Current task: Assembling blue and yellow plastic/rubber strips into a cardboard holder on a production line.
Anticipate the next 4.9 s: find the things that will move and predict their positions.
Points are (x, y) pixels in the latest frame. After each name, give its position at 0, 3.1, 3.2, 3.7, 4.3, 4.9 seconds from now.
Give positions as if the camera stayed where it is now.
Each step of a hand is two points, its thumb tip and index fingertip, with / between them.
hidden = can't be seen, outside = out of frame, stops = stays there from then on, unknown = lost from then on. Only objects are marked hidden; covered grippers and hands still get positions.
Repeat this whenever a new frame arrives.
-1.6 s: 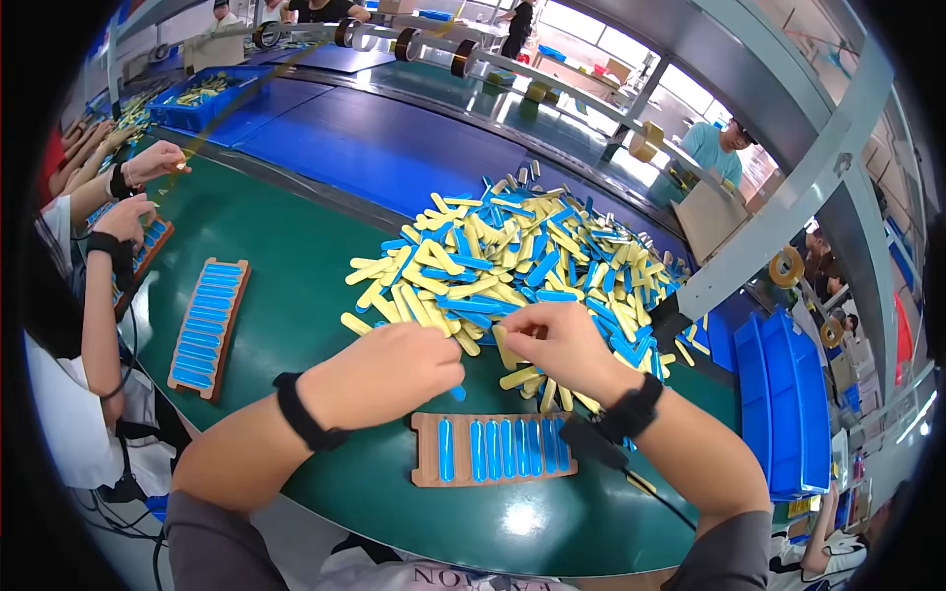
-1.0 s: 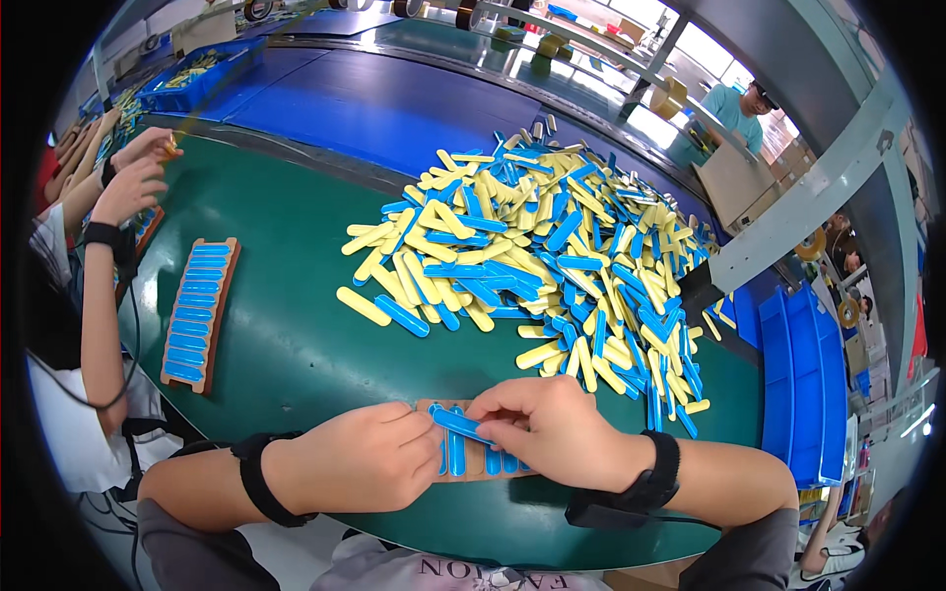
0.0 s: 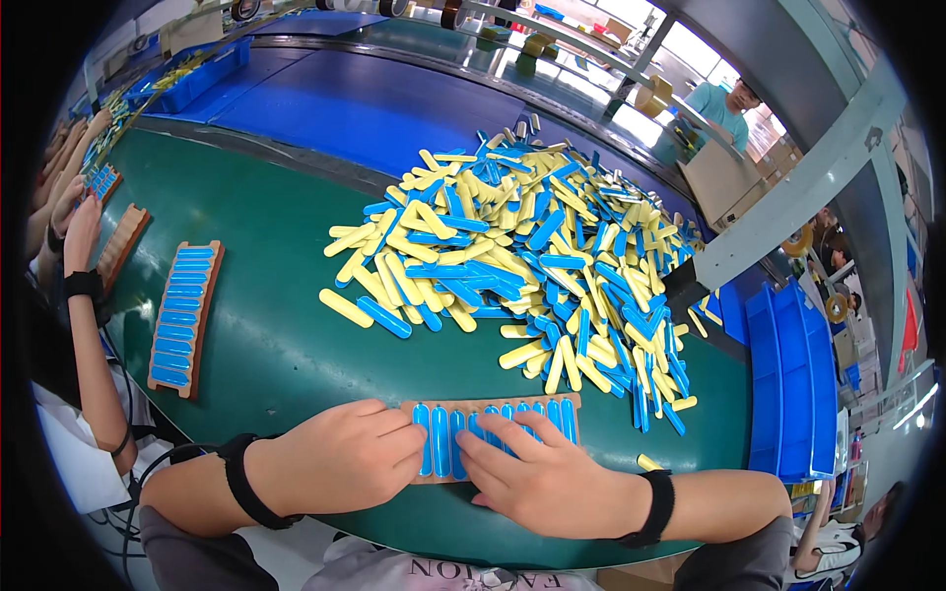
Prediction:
brown slotted strip holder: (492, 437) (477, 420) (459, 428) (334, 359) (273, 334) (273, 334)
left hand: (398, 469)/(391, 459) (478, 449)/(534, 388) (448, 460)/(513, 408) (327, 424)/(387, 409) (288, 445)/(321, 410) unknown
right hand: (486, 498)/(474, 458) outside outside unknown

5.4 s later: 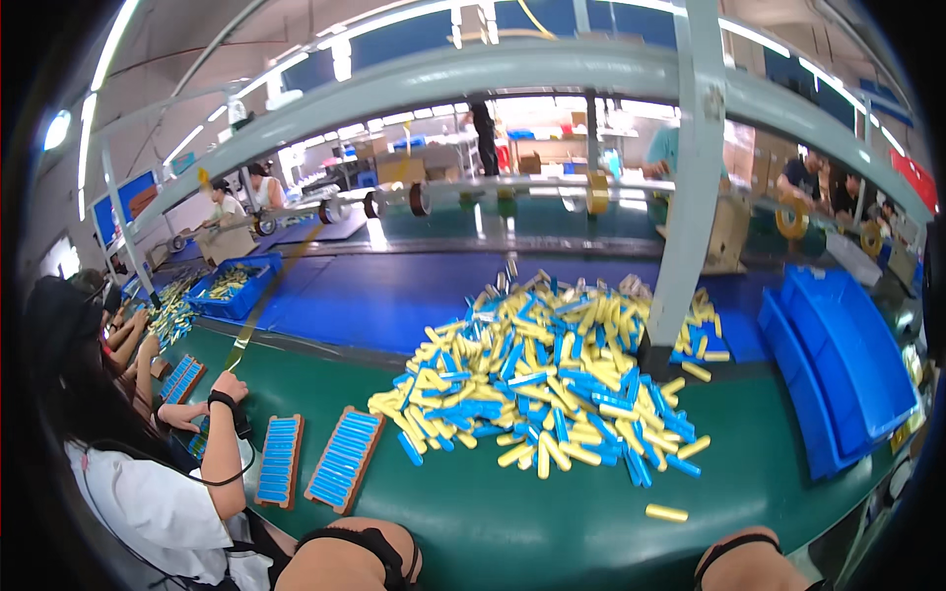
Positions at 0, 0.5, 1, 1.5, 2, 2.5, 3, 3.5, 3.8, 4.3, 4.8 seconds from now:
yellow strip: (667, 513) (667, 513) (667, 513) (667, 513) (667, 513) (667, 513) (667, 513) (668, 504) (658, 476) (651, 475) (644, 475)
left hand: outside outside outside (692, 502)/(696, 492) (683, 515)/(685, 509) (675, 524)/(688, 518) (606, 458)/(629, 443) (530, 490)/(551, 443) (502, 508)/(517, 457) (498, 490)/(504, 436) (505, 463)/(505, 411)

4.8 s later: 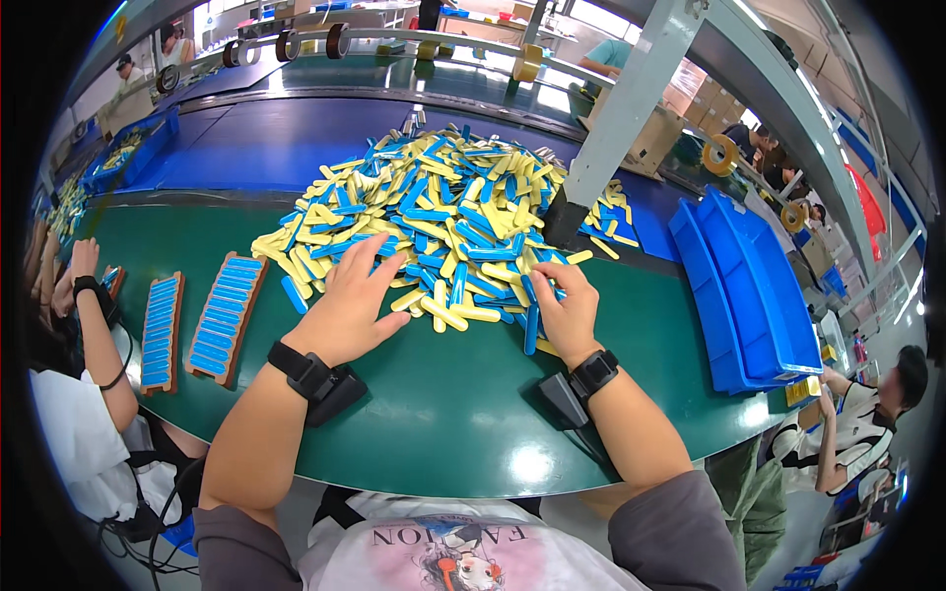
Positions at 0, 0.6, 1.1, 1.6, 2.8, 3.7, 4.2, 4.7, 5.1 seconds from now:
yellow strip: hidden (510, 297) (480, 351) (468, 357) hidden (523, 291) (516, 295) stops
left hand: (399, 320)/(400, 257) (436, 360)/(448, 337) (464, 364)/(467, 321) (447, 362)/(462, 329) (442, 361)/(454, 332) (341, 365)/(345, 323) (290, 354)/(280, 323) (275, 336)/(265, 310) (237, 304)/(248, 254)
right hand: (528, 281)/(534, 267) (524, 283)/(521, 271) (491, 317)/(480, 307) (499, 322)/(477, 322) (525, 303)/(533, 271) (526, 311)/(526, 289) (519, 315)/(516, 297) stops

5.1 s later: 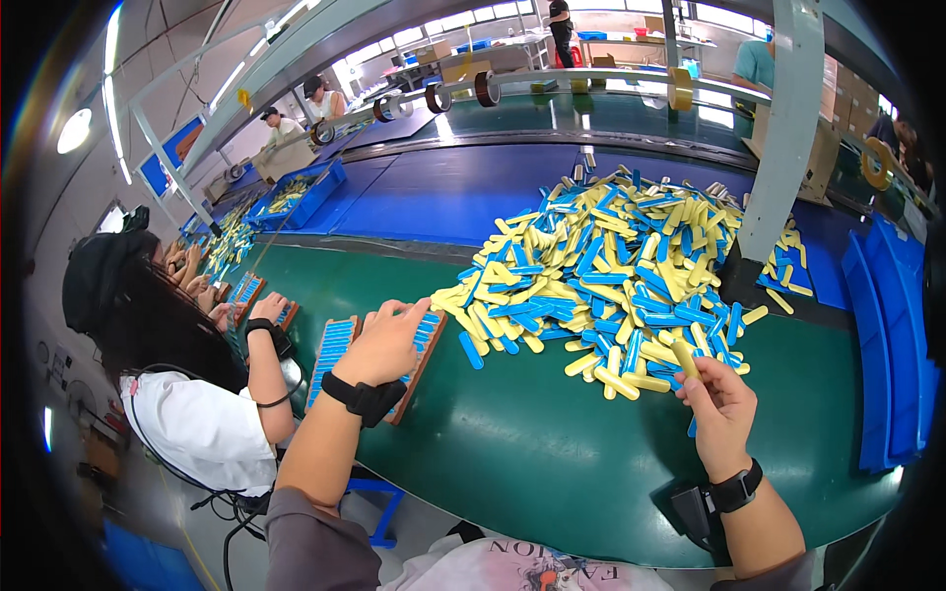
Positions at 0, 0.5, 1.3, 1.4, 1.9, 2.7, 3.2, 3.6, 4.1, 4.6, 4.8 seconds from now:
yellow strip: (686, 361) (687, 359) (672, 441) (678, 414) (694, 403) (689, 402) (684, 403) (685, 403) (683, 403) (684, 406) (672, 411)
left hand: (411, 347)/(423, 303) (395, 342)/(415, 303) (472, 524)/(467, 535) (470, 519)/(467, 528) (470, 521)/(468, 529) (471, 517)/(468, 523) (471, 520)/(469, 525) (471, 534)/(469, 538) (466, 560)/(464, 561) (457, 581)/(454, 581) (444, 581)/(443, 580)
right hand: (687, 381)/(687, 362) (688, 381)/(688, 361) (686, 437)/(684, 432) (690, 420)/(686, 418) (704, 408)/(701, 403) (701, 409)/(697, 403) (697, 410)/(692, 403) (696, 411)/(693, 403) (695, 412)/(690, 405) (695, 414)/(692, 406) (684, 418)/(681, 408)

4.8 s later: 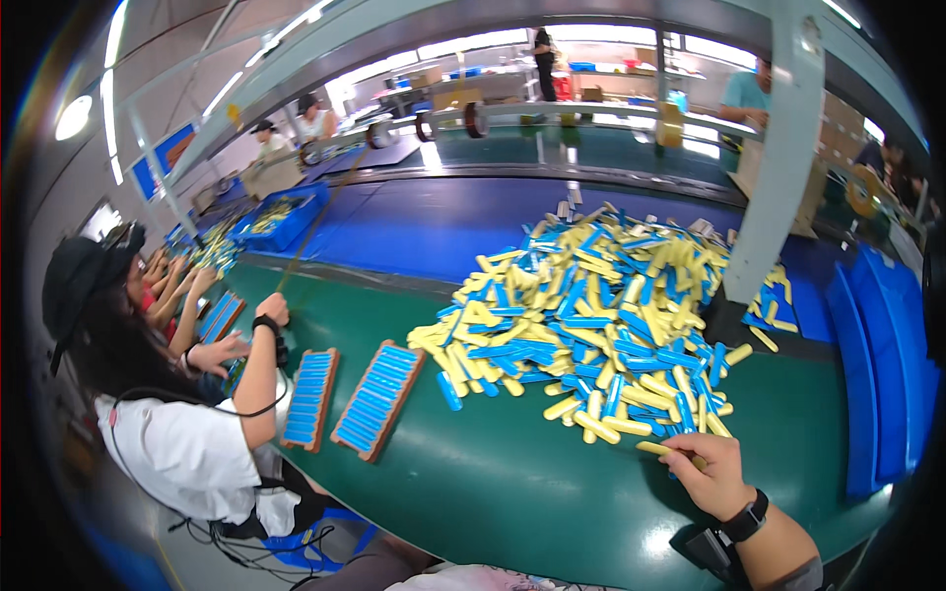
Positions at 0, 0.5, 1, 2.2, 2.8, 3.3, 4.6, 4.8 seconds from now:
yellow strip: (656, 449) (639, 442) (629, 441) (609, 436) (627, 432) stops
left hand: outside (412, 587)/(411, 583) (428, 567)/(430, 563) (477, 536)/(491, 530) (538, 502)/(544, 504) (547, 498)/(549, 504) stops
right hand: (668, 457)/(665, 446) (653, 452)/(648, 442) (646, 449)/(640, 441) (631, 444)/(624, 441) (643, 442)/(636, 437) stops

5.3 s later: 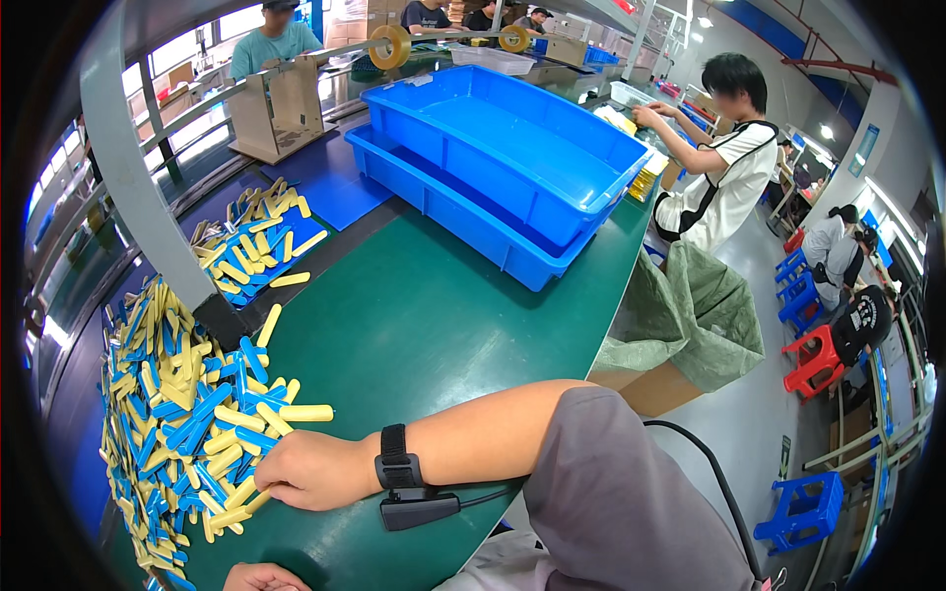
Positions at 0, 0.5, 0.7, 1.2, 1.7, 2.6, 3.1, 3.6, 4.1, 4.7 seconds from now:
yellow strip: (257, 501) (259, 502) (259, 502) (255, 508) (283, 496) (285, 491) (288, 486) (293, 466) stops
left hand: (295, 588)/(306, 590) (296, 589)/outside (296, 589)/outside (294, 590)/(304, 589) (322, 588)/(338, 589) (325, 582)/(341, 584) (193, 572)/(185, 568) (219, 575)/(175, 559) outside/(175, 575) (202, 563)/(164, 558)

